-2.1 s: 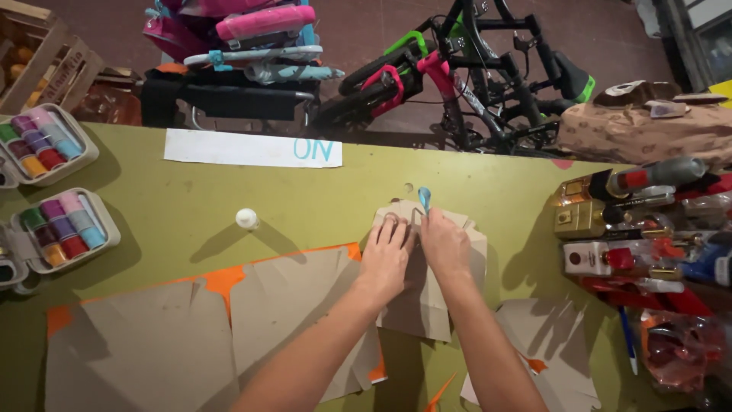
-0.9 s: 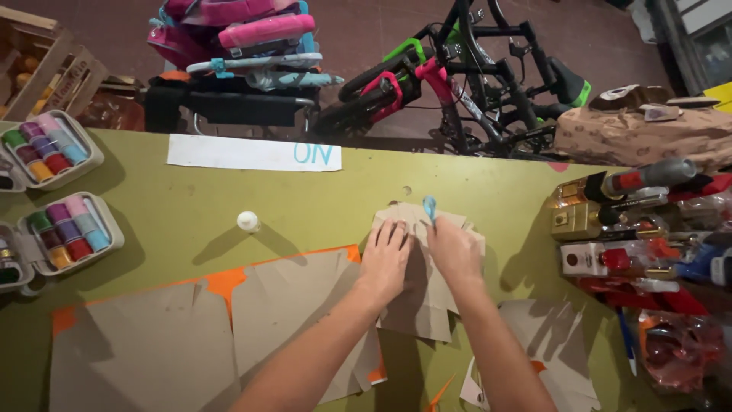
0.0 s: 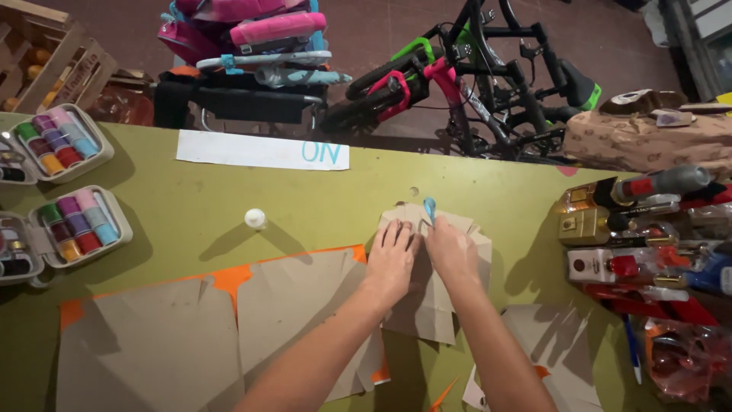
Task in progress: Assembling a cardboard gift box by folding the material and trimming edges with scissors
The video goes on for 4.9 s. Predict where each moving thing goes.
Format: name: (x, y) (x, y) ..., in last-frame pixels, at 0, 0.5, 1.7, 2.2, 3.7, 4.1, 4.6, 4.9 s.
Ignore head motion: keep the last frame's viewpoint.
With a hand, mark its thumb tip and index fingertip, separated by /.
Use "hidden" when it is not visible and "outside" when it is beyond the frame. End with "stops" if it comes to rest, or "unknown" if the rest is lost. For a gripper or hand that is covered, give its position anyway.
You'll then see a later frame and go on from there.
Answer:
blue-handled scissors: (430, 213) (432, 224) (490, 278) (461, 274) (459, 269) (454, 265) (455, 281) (488, 282)
cut cardboard box blank with pale inner side: (429, 274) (429, 275) (430, 231) (430, 226) (427, 224) (427, 223) (424, 226) (429, 229)
left hand: (417, 280)/(419, 237) (407, 278)/(417, 240) (413, 284)/(427, 261) (430, 288)/(441, 263) stops
right hand: (429, 232)/(438, 236) (431, 242)/(440, 249) (477, 289)/(473, 293) (455, 284)/(460, 296) (452, 283)/(459, 294) (450, 279)/(455, 290) (451, 296)/(455, 306) (477, 288)/(480, 295)

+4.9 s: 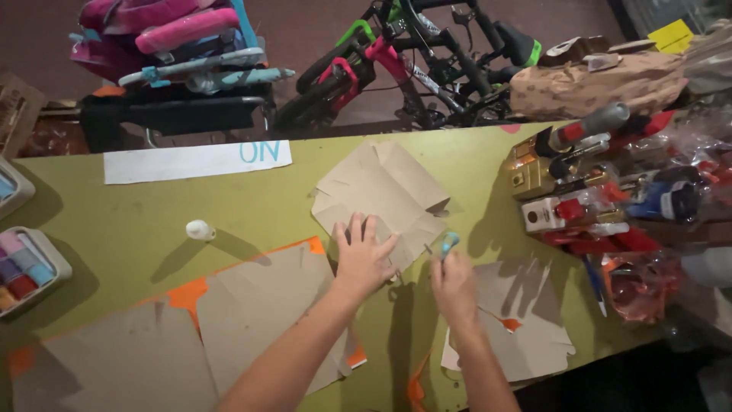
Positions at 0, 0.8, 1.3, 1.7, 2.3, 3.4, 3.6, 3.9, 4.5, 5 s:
blue-handled scissors: (446, 248) (449, 251) (419, 245) (410, 242) (406, 245) (406, 242) (405, 241) (405, 247) (409, 256) (494, 275)
left hand: (395, 268)/(395, 238) (408, 251)/(405, 208) (394, 261)/(400, 225) (388, 266)/(400, 219) stops
right hand: (436, 257)/(441, 263) (429, 262)/(425, 275) (413, 260)/(424, 268) (406, 257)/(418, 265) (409, 262)/(418, 267) (406, 258)/(418, 265) (407, 258)/(418, 263) (410, 263)/(419, 267) (411, 275)/(420, 278) (476, 281)/(486, 269)

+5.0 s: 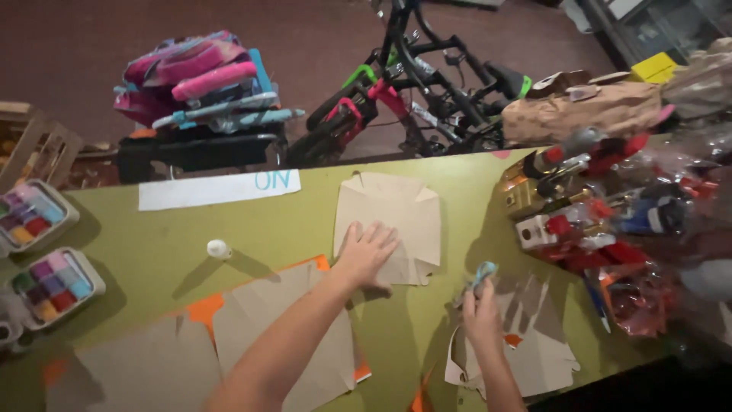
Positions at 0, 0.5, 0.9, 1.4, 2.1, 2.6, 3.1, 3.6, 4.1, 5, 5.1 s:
blue-handled scissors: (478, 280) (481, 322) (484, 359) stops
cut cardboard box blank with pale inner side: (389, 229) (396, 232) (402, 234) (375, 391) outside outside outside outside outside outside outside
left hand: (393, 297)/(398, 242) (379, 261)/(354, 224) (366, 265)/(333, 228) (352, 382)/(356, 366) outside outside outside outside outside outside outside
right hand: (469, 293)/(478, 283) (434, 266)/(463, 252) (444, 257)/(444, 247) (451, 388)/(457, 345) outside outside outside outside outside outside outside

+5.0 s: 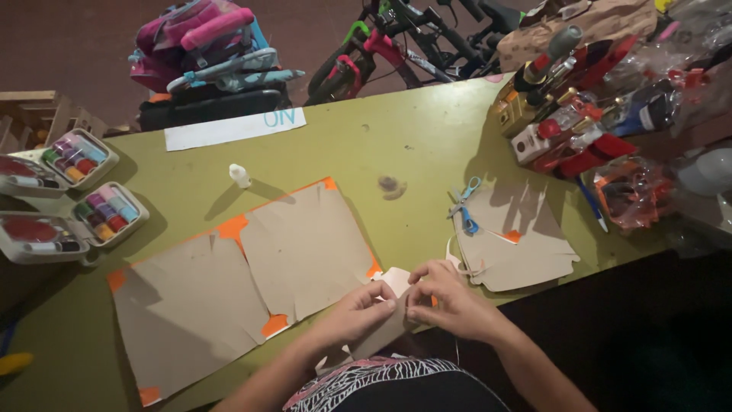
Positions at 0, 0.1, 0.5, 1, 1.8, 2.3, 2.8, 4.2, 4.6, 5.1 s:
cut cardboard box blank with pale inner side: (385, 317) (384, 316) (384, 316) (384, 312) (387, 265) (384, 243) (374, 246) (372, 240) (365, 247) (361, 248)
left hand: (395, 303)/(392, 310) (393, 301)/(391, 308) (389, 296)/(387, 303) (391, 297)/(390, 303) (407, 299)/(416, 285) (402, 285)/(408, 275) (412, 278)/(406, 274) (370, 242)/(367, 223) (385, 258)/(367, 230) (400, 271)/(390, 249)
right hand: (410, 314)/(414, 311) (408, 311)/(412, 309) (414, 299)/(411, 299) (405, 304)/(403, 300) (417, 283)/(413, 264) (417, 276)/(413, 271) (418, 270)/(415, 264) (409, 295)/(407, 286) (413, 274)/(418, 269) (418, 276)/(414, 260)

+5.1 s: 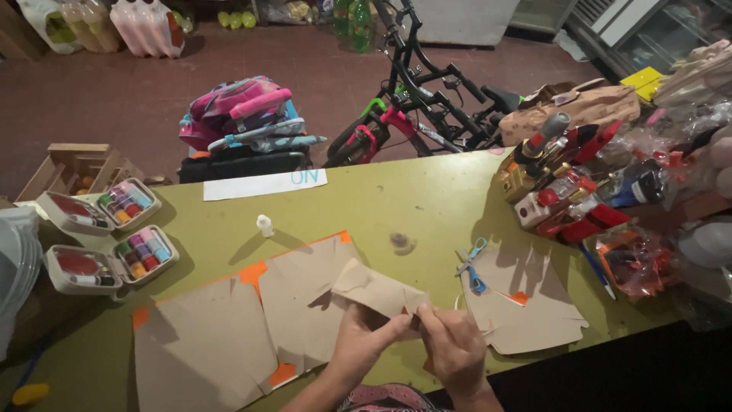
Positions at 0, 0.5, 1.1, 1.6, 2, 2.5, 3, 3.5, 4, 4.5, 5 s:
cut cardboard box blank with pale inner side: (375, 294) (426, 286) (403, 335) (385, 331) (381, 334) (376, 335) stops
left hand: (410, 318)/(402, 298) (382, 312)/(399, 300) (373, 311)/(377, 310) (369, 372)/(368, 357) (368, 379)/(365, 363) (369, 375)/(359, 368) (366, 375)/(359, 369) (367, 379)/(362, 361) (363, 377)/(360, 357) (363, 374)/(362, 355) (356, 364)/(359, 344)
right hand: (427, 323)/(423, 307) (420, 320)/(425, 295) (406, 322)/(406, 330) (383, 357)/(384, 369) (386, 366)/(380, 376) (374, 362)/(373, 375) (379, 367)/(379, 381) (378, 367)/(374, 376) (377, 379)/(374, 381) (376, 379)/(375, 384) (382, 373)/(379, 371)

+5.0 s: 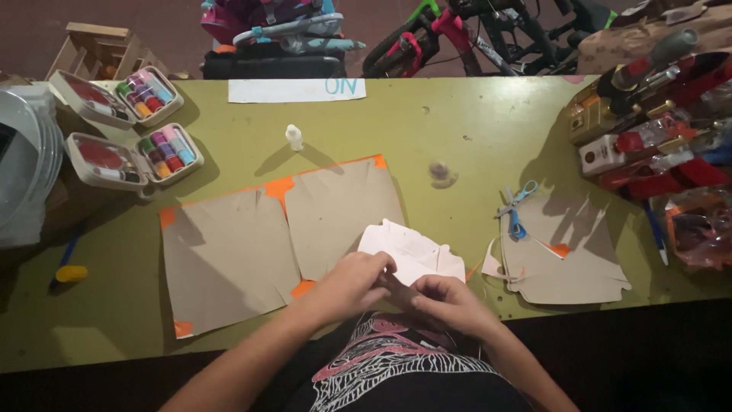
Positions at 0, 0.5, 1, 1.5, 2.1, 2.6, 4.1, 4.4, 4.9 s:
cut cardboard box blank with pale inner side: (409, 262) (410, 259) (409, 261) (411, 262) (413, 262) (417, 261) (416, 240) (424, 253) (437, 252)
left hand: (386, 290)/(391, 271) (385, 278)/(397, 271) (392, 294)/(390, 289) (393, 291)/(394, 264) (401, 294)/(408, 267) (409, 302)/(412, 280) (407, 283)/(406, 251) (410, 278)/(412, 252) (410, 285)/(418, 262)
right hand: (411, 302)/(408, 300) (416, 298)/(411, 296) (413, 295)/(408, 297) (412, 297)/(409, 299) (412, 300)/(411, 295) (404, 301)/(396, 294) (409, 293)/(408, 287) (415, 286)/(414, 266) (410, 293)/(412, 289)

